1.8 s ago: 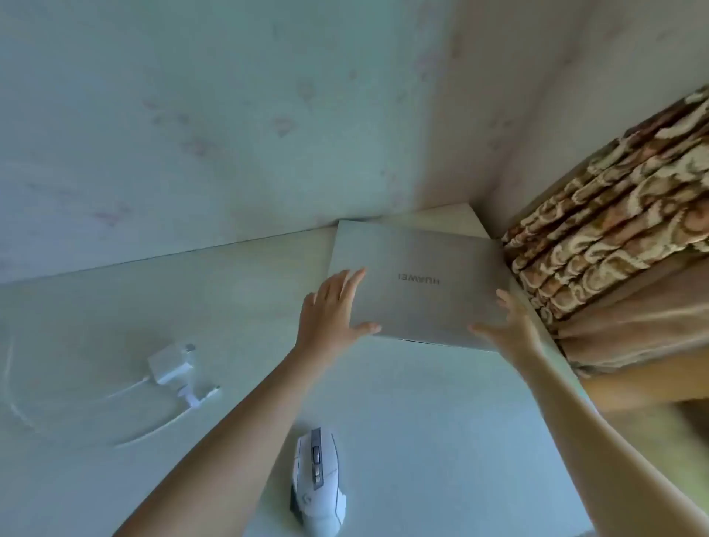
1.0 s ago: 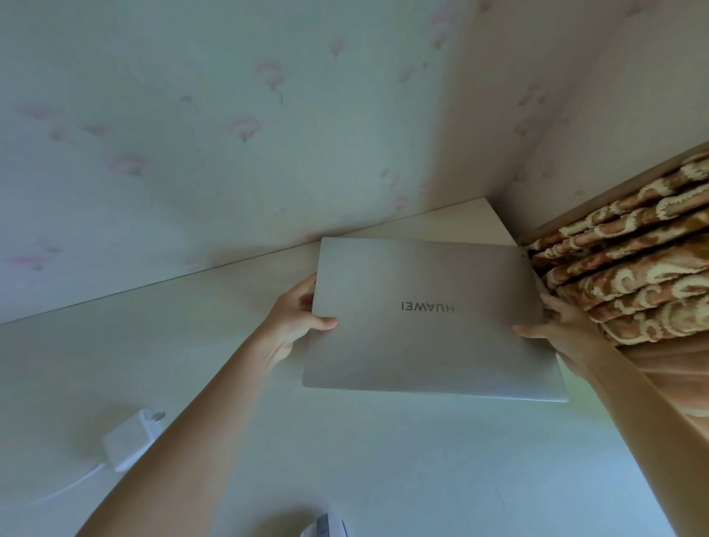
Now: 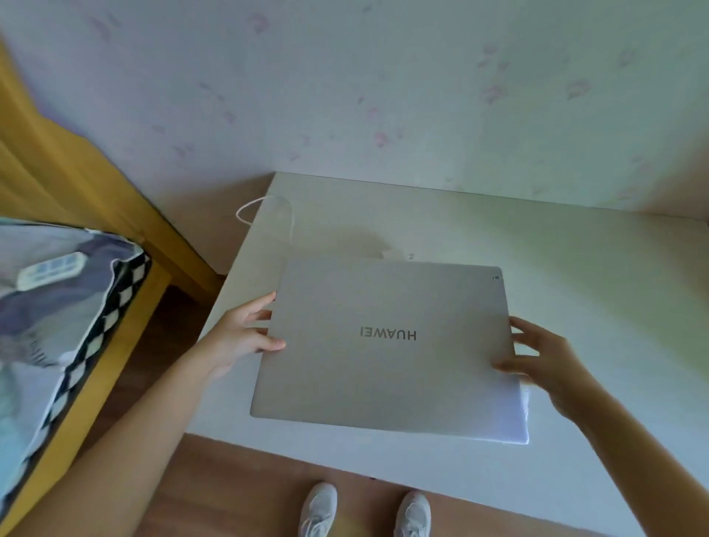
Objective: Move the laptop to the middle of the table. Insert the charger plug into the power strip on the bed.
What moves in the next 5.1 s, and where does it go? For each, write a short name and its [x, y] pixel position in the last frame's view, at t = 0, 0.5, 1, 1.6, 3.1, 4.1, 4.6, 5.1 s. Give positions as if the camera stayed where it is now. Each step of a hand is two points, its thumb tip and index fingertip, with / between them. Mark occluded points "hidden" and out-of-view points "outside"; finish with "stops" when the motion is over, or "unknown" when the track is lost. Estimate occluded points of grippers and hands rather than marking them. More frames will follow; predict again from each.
silver Huawei laptop: [390, 343] [308, 370] [304, 379] [314, 380] stops
white charger with cable: [393, 254] [393, 254] [393, 254] [393, 254] [313, 216] outside [57, 259] [59, 267]
left hand: [284, 346]/[278, 296] [207, 369]/[213, 320] [205, 368]/[214, 320] [283, 307]/[291, 254] [334, 228]/[309, 205] outside [65, 294]/[60, 267] [58, 284]/[65, 261]
right hand: [498, 374]/[499, 320] [384, 394]/[403, 355] [369, 404]/[388, 374] [376, 333]/[388, 314] [357, 230]/[346, 225] outside [59, 266]/[70, 258] [60, 264]/[73, 267]

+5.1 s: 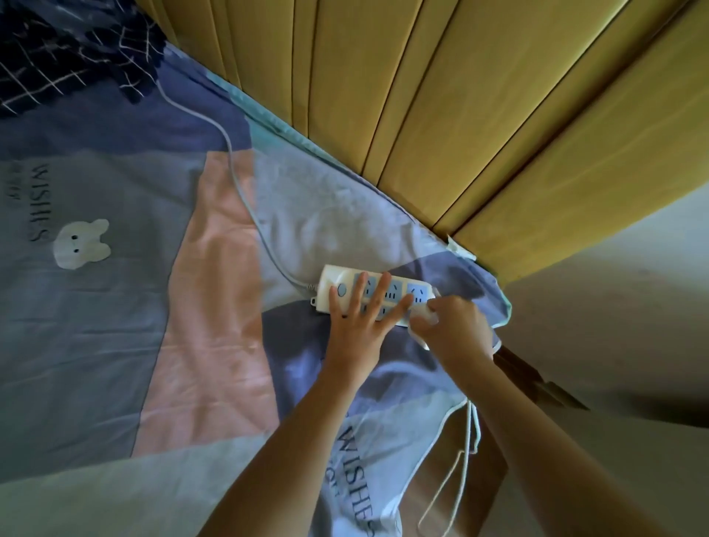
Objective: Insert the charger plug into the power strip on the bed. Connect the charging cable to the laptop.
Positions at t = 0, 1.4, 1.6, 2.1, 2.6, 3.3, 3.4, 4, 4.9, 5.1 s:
white charger with cable: [424, 321] [416, 320] [420, 327] [454, 391] outside outside outside outside outside outside
left hand: [373, 321]/[407, 291] [378, 312]/[396, 293] [384, 324]/[398, 292] [639, 450]/[682, 404] outside outside outside outside outside outside
right hand: [419, 308]/[429, 317] [416, 308]/[426, 301] [403, 314]/[430, 295] [640, 469]/[652, 414] outside outside outside outside outside outside

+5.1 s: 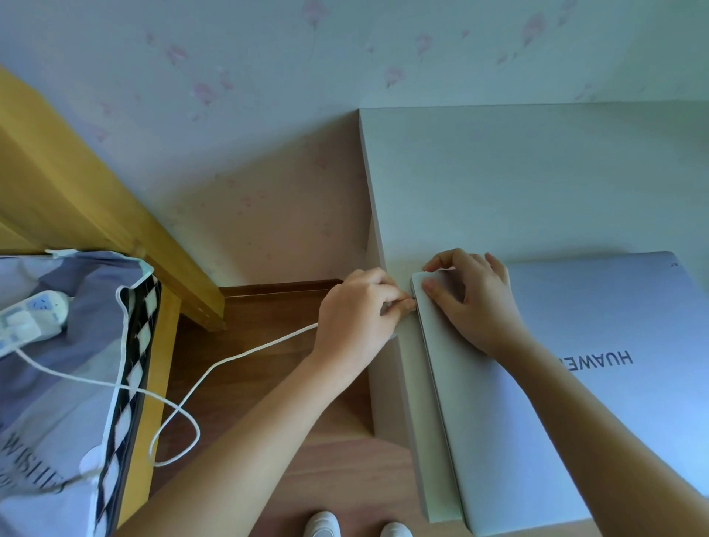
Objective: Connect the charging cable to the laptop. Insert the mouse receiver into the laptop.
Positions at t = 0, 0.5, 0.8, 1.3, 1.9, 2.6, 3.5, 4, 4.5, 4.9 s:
white charger with cable: [194, 387] [509, 382] stops
small USB mouse receiver: outside outside outside outside outside outside outside [693, 295] [702, 311] [684, 282]
left hand: [414, 297]/[409, 302] [477, 310]/[472, 252] [594, 336]/[579, 272] [707, 326]/[689, 277] [705, 304]/[681, 267] outside/[684, 264] outside/[689, 269] outside/[685, 261] [699, 297]/[682, 260] [693, 292]/[671, 254]
right hand: [428, 278]/[430, 271] [513, 317]/[512, 277] [626, 343]/[629, 293] outside outside outside outside [706, 299]/[701, 287] outside [693, 277]/[694, 273]

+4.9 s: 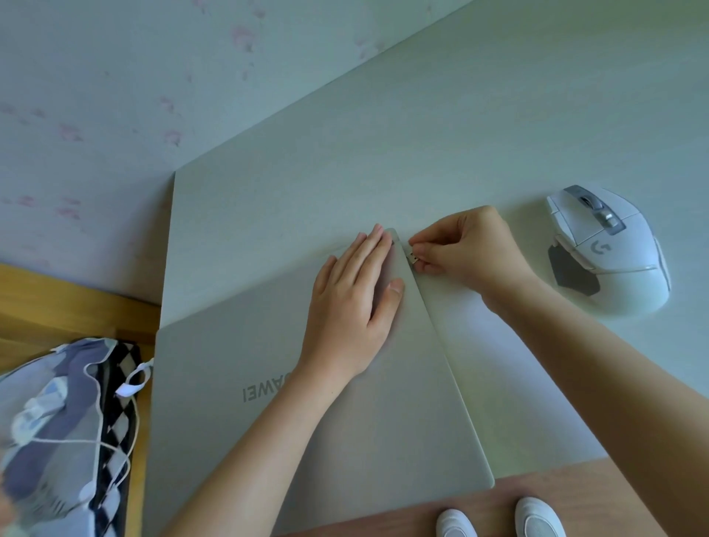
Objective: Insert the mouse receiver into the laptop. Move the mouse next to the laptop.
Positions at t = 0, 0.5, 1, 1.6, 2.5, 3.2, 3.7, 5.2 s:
white wireless mouse: [608, 250] [608, 250] [608, 250] [608, 250] [608, 250] [566, 258] [575, 275] [504, 273]
left hand: [393, 277]/[386, 233] [392, 268]/[387, 229] [405, 226]/[394, 231] [407, 229]/[403, 239] [459, 308]/[436, 245] [542, 312]/[514, 232] [607, 333]/[566, 249] [478, 309]/[439, 257]
right hand: [418, 251]/[413, 247] [417, 257]/[419, 257] [417, 259]/[419, 253] [413, 293]/[411, 257] [575, 282]/[583, 220] [574, 245]/[528, 218] [593, 247]/[515, 230] [514, 282]/[516, 243]

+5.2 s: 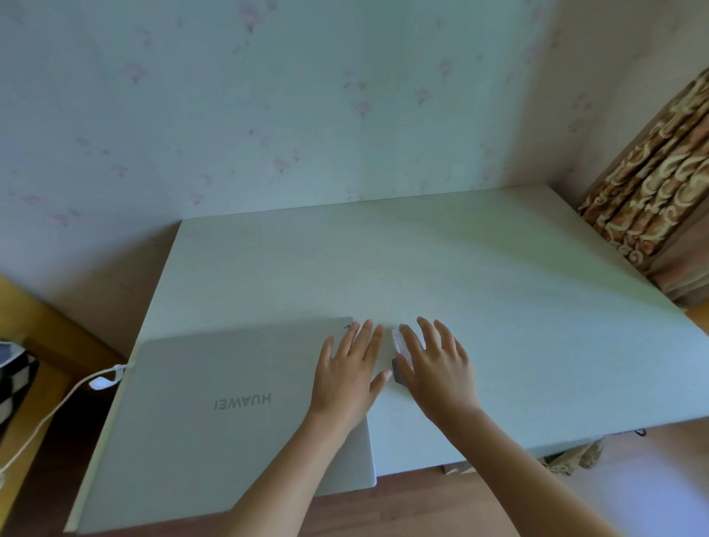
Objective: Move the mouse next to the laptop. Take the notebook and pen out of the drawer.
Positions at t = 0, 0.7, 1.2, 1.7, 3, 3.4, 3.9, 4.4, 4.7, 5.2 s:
white wireless mouse: [403, 352] [423, 411] [423, 411] [423, 411] hidden hidden hidden hidden hidden hidden
left hand: [387, 368]/[372, 336] [477, 452]/[479, 340] unknown
right hand: [407, 358]/[412, 337] [591, 478]/[628, 382] unknown

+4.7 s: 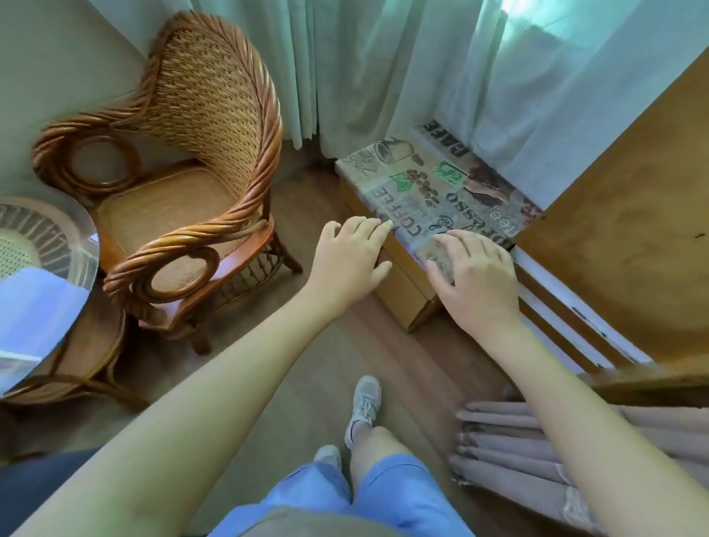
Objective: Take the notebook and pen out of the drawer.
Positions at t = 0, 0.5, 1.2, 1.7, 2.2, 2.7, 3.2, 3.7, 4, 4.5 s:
wooden drawer: [397, 255] [397, 255] [397, 255] [379, 228] [375, 235] [371, 226] [367, 232] [358, 243] [356, 236] [356, 236]
left hand: [385, 263]/[380, 225] [379, 233]/[373, 214] [368, 223]/[376, 238] [367, 221]/[385, 240] [356, 234]/[371, 255] [370, 235]/[364, 230] [357, 253]/[355, 242] [334, 271]/[334, 263] [350, 252]/[362, 244] [342, 250]/[362, 235]
right hand: [433, 261]/[442, 240] [395, 237]/[400, 224] [373, 245]/[382, 228] [382, 240]/[396, 220] [381, 233]/[396, 218] [374, 242]/[392, 227] [371, 253]/[390, 237] [361, 273]/[380, 260] [365, 273]/[387, 262] [359, 273]/[390, 259]

